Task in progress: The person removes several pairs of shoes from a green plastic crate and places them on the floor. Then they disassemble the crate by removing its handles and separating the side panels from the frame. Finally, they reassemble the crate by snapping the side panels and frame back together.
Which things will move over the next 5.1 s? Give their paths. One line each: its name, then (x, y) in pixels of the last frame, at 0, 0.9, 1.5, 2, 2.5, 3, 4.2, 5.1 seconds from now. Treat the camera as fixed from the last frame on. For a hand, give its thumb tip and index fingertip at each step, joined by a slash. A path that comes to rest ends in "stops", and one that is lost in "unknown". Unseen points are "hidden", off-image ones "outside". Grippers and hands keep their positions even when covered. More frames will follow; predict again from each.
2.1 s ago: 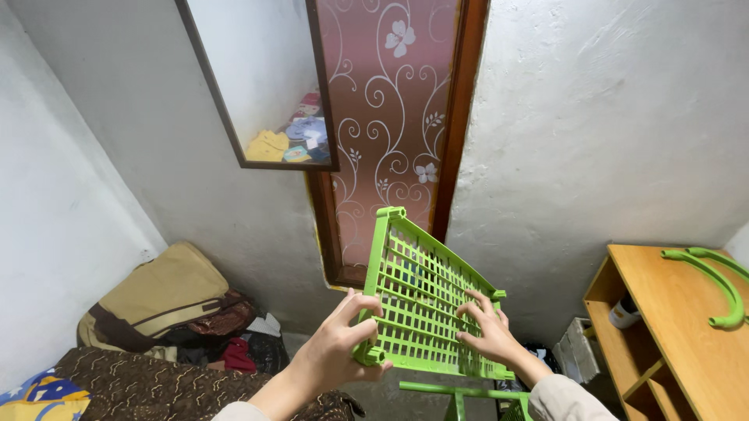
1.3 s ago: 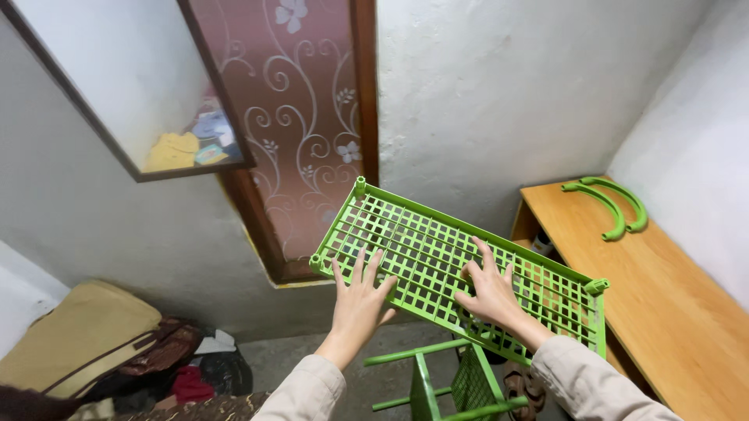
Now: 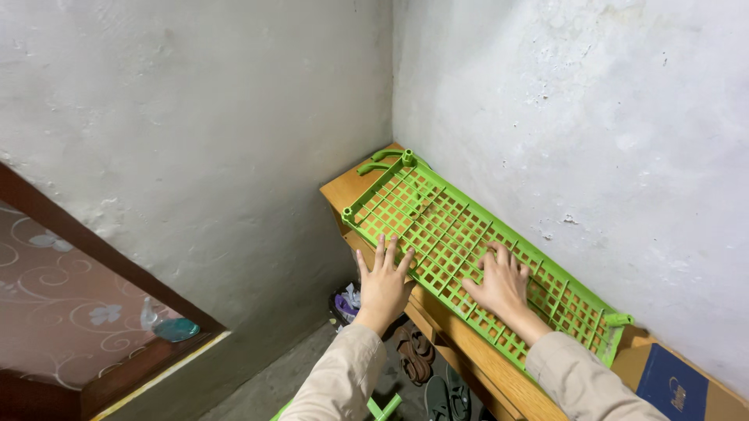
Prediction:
green plastic lattice shelf panel: (477, 260) (532, 279) (464, 234) stops
green plastic rack frame with shelves: (379, 410) (379, 410) (379, 410) (379, 410) (379, 410) (379, 410) (347, 382) (262, 370)
left hand: (408, 286)/(410, 250) (457, 293)/(454, 269) (443, 295)/(440, 263) (372, 322)/(361, 283) (297, 392)/(278, 357) (277, 404)/(266, 378) (307, 376)/(303, 370) (228, 392)/(214, 380)
right hand: (467, 282)/(483, 270) (508, 301)/(525, 291) (496, 285)/(509, 265) (389, 302)/(387, 278) (337, 361)/(329, 339) (321, 380)/(311, 362) (317, 375)/(316, 364) (229, 384)/(213, 367)

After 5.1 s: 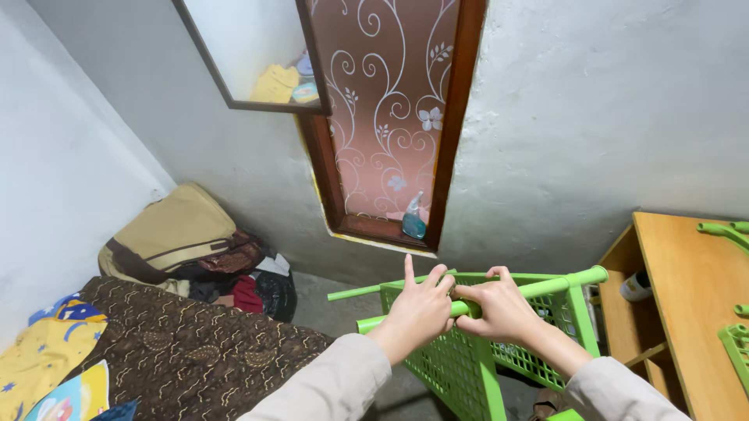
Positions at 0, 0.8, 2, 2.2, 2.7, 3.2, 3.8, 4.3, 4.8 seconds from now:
green plastic rack frame with shelves: (486, 339) (497, 355) (453, 338) (470, 331) (491, 348) (484, 337) (465, 317) (466, 311) (487, 306)
left hand: (448, 324)/(444, 304) (461, 309)/(466, 315) (461, 304)/(456, 299) (465, 309)/(464, 304) (496, 343)/(495, 338) (490, 332)/(488, 328) (487, 342)/(472, 325) (505, 336)/(487, 312) (526, 350)/(510, 321)
right hand: (460, 322)/(454, 296) (494, 327)/(472, 296) (518, 354)/(525, 331) (527, 339)/(532, 324) (550, 358)/(557, 344) (540, 348)/(556, 343) (511, 337)/(524, 332) (506, 326)/(514, 315) (531, 334)/(544, 326)

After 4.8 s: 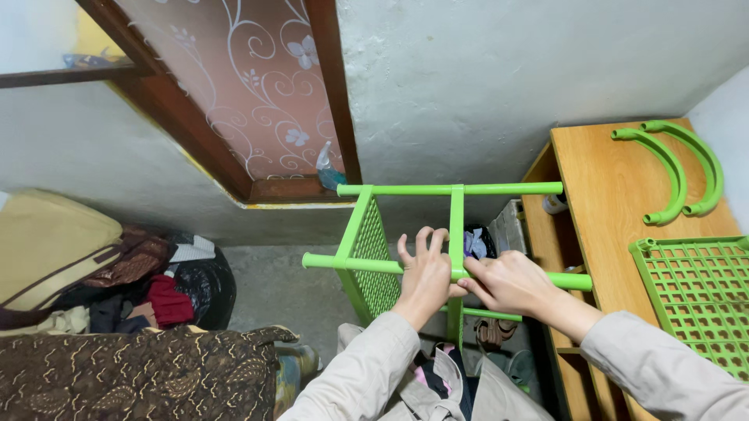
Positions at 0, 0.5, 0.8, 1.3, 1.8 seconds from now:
green plastic rack frame with shelves: (421, 257) (422, 251) (422, 243) (425, 241) (436, 244)
left hand: (464, 294)/(444, 269) (468, 278)/(448, 251) (465, 272)/(442, 254) (468, 275)/(449, 253) (474, 278)/(452, 259)
right hand: (462, 283)/(475, 269) (470, 271)/(476, 250) (462, 264)/(474, 251) (471, 260)/(469, 252) (478, 268)/(488, 258)

